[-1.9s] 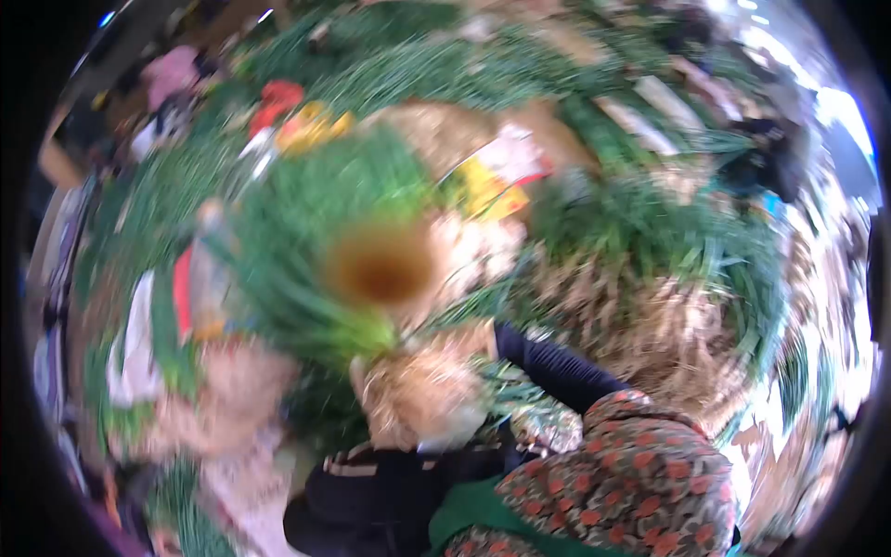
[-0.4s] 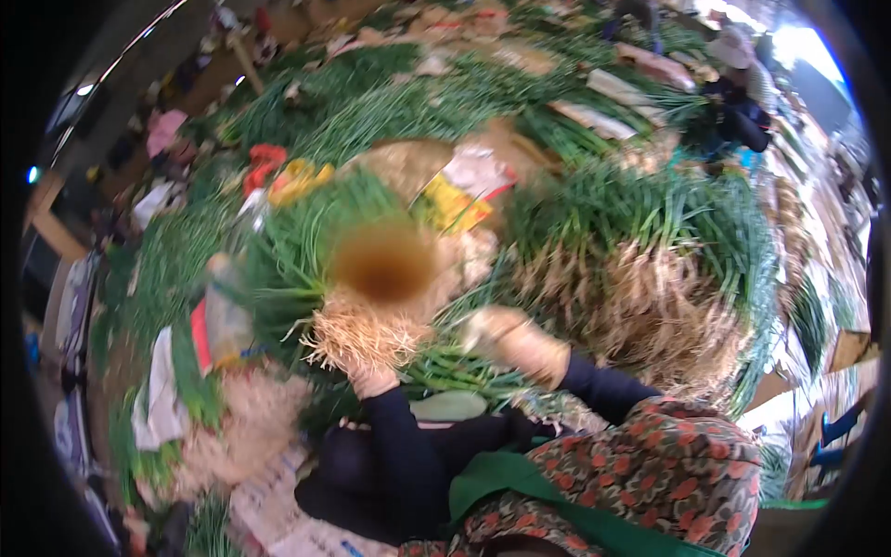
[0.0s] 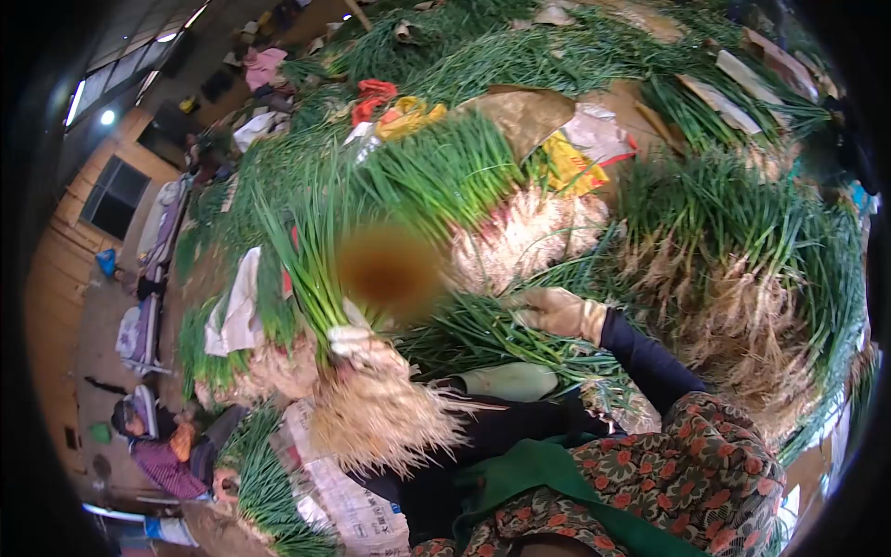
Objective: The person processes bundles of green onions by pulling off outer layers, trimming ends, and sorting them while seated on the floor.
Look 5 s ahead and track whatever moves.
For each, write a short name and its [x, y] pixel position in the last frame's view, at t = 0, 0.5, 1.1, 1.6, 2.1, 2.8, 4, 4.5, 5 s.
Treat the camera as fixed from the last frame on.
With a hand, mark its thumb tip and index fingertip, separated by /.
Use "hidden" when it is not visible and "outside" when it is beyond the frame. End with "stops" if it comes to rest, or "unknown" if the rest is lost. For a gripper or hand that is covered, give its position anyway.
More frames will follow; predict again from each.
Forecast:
large bunch of green onions: [338, 331] [298, 380] [294, 487] [319, 545] [406, 520] [377, 503] [377, 518] stops
left hand: [336, 332]/[359, 307] [288, 401]/[305, 375] [322, 546]/[328, 526] [322, 554]/[328, 542] [407, 513]/[413, 505] [359, 514]/[361, 505] [388, 383]/[384, 373] [435, 393]/[431, 386] [404, 289]/[394, 299]
right hand: [518, 322]/[507, 307] [384, 332]/[386, 340] [258, 446]/[266, 459] [262, 423]/[265, 425] [589, 328]/[586, 314] [468, 353]/[467, 328] [604, 381]/[598, 361] [534, 370]/[524, 355] [417, 259]/[419, 238]

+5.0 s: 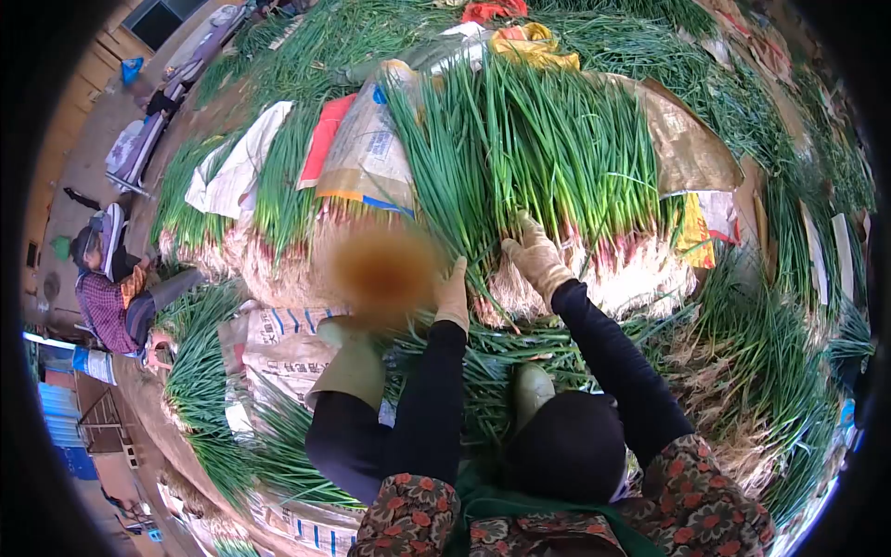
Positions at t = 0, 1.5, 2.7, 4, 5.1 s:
armful of loose green onions: [560, 167] [538, 126] [591, 150] stops
small bunch of green onions: hidden hidden [753, 285] hidden [588, 278]
left hand: [464, 261]/[441, 261] [504, 257]/[494, 251] [637, 229]/[644, 218] [504, 292]/[495, 274] [572, 317]/[580, 306]
right hand: [508, 245]/[521, 216] [603, 172]/[611, 130] [748, 307]/[735, 299] [587, 342]/[583, 325] [608, 322]/[609, 312]

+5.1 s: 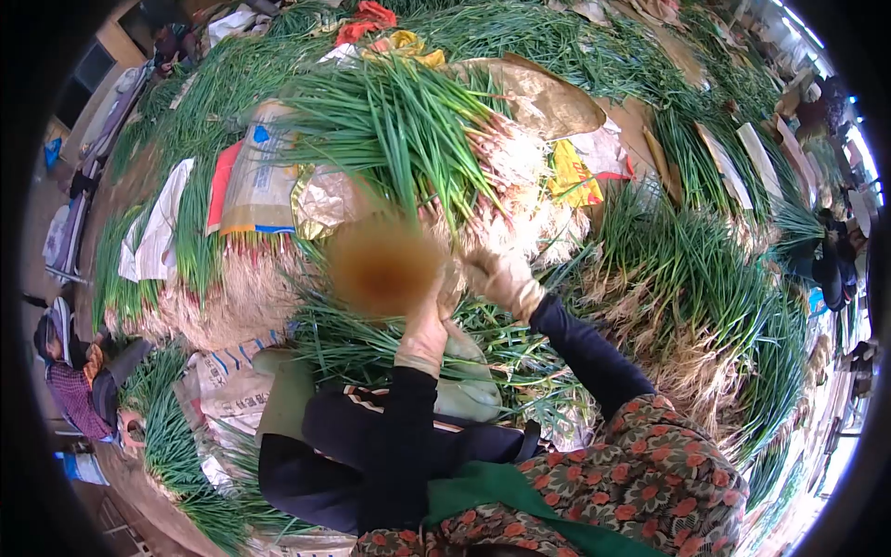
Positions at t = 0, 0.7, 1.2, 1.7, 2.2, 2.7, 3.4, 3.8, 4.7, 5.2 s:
small bunch of green onions: [443, 237] [450, 263] [425, 299] [441, 282] [438, 285] [440, 288] [444, 267] [436, 278] [441, 277] [426, 297]
left hand: [436, 274]/[445, 265] [442, 279]/[468, 274] [419, 276]/[432, 264] [451, 284]/[450, 289] [430, 287]/[433, 299] [422, 279]/[436, 291] [456, 282]/[455, 282] [434, 281]/[444, 287] [425, 276]/[459, 279] [413, 272]/[432, 264]
right hand: [467, 268]/[470, 260] [443, 278]/[431, 272] [469, 261]/[474, 249] [465, 271]/[466, 267] [466, 245]/[463, 249] [469, 313]/[469, 306] [468, 278]/[461, 271] [479, 276]/[477, 279] [479, 311]/[476, 295] [492, 202]/[497, 198]

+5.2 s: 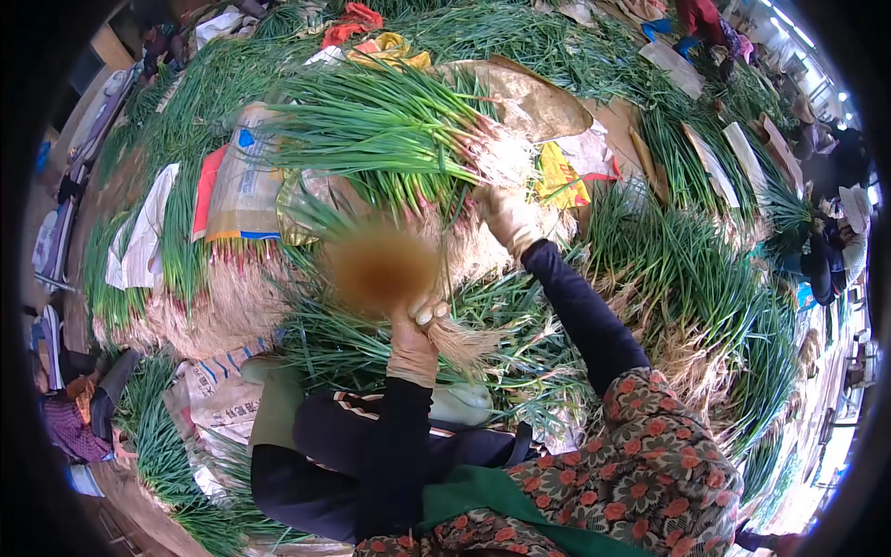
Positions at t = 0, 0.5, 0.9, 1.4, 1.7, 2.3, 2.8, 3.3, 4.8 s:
small bunch of green onions: [415, 304] [435, 274] [429, 287] [419, 291] [410, 291] [427, 273] [430, 281] [333, 286] [402, 319]
left hand: [402, 278]/[420, 269] [443, 280]/[449, 278] [436, 295]/[445, 290] [443, 297]/[448, 296] [412, 279]/[420, 277] [444, 287]/[451, 292] [453, 301]/[459, 305] [314, 281]/[332, 269] [410, 306]/[415, 305]
right hand: [480, 205]/[484, 202] [479, 328]/[474, 319] [435, 261]/[430, 268] [453, 279]/[462, 279] [471, 248]/[469, 239] [448, 260]/[445, 256] [439, 253]/[439, 258] [481, 285]/[477, 276] [601, 244]/[603, 232]

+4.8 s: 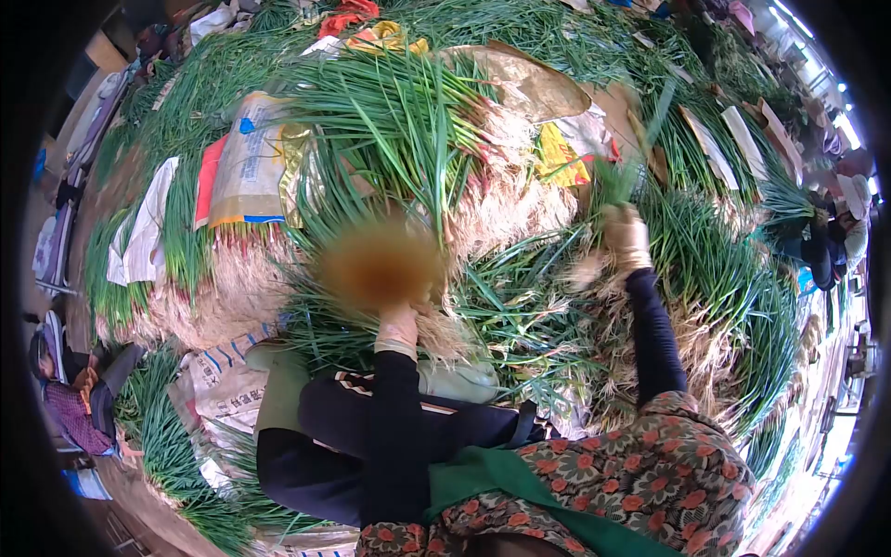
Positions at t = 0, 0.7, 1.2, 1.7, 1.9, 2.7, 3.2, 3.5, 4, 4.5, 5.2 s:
small bunch of green onions: [406, 295] [423, 280] [396, 294] [408, 277] [414, 267] [378, 256] [409, 259] [411, 262] [415, 266] [410, 266] [388, 262]
left hand: [415, 282]/[420, 281] [444, 277]/[438, 279] [395, 279]/[405, 271] [413, 268]/[423, 263] [423, 270]/[430, 266] [367, 254]/[388, 257] [426, 258]/[437, 258] [429, 264]/[439, 264] [430, 271]/[441, 273] [418, 272]/[430, 275] [404, 257]/[416, 252]
right hand: [601, 218]/[604, 206] [452, 306]/[448, 298] [498, 261]/[502, 261] [443, 247]/[448, 240] [445, 296]/[443, 284] [454, 251]/[446, 233] [464, 247]/[455, 234] [474, 187]/[470, 169] [427, 245]/[424, 240] [413, 250]/[409, 238] [469, 148]/[474, 144]

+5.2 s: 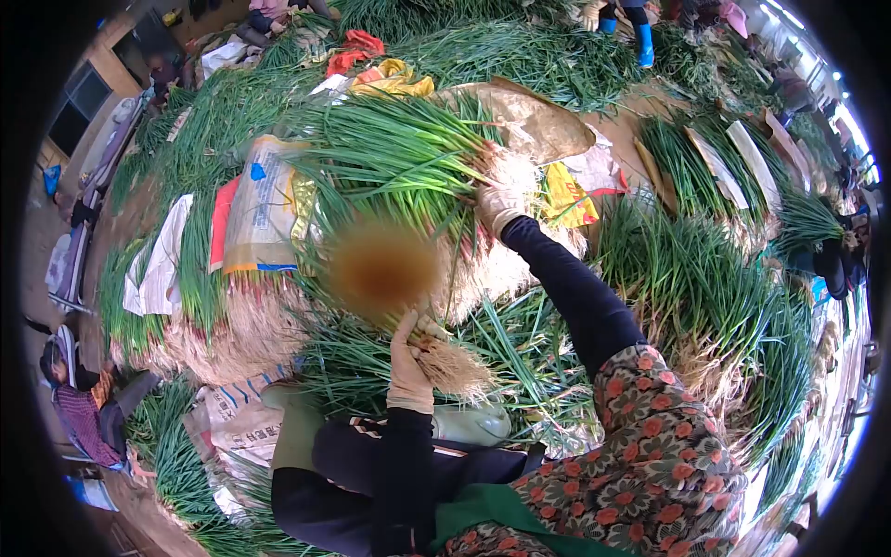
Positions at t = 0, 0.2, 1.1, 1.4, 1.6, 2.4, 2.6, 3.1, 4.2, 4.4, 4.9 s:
small bunch of green onions: [395, 320] [404, 319] [421, 322] [402, 324] [402, 319] [417, 326] [418, 330] [406, 320] [421, 329] [420, 326] [415, 332]
left hand: [411, 316]/[422, 309] [423, 314]/[435, 313] [437, 321]/[448, 324] [416, 320]/[432, 319] [415, 313]/[430, 315] [436, 324]/[449, 322] [432, 327]/[446, 328] [402, 318]/[423, 312] [432, 318]/[447, 311] [429, 324]/[445, 318] [419, 322]/[437, 318]
right hand: [474, 197]/[479, 192] [459, 290]/[459, 276] [438, 296]/[434, 288] [470, 280]/[466, 275] [485, 185]/[486, 179] [439, 300]/[437, 302] [447, 305]/[448, 302] [474, 224]/[474, 212] [473, 273]/[464, 271] [440, 291]/[438, 295] [460, 327]/[460, 323]

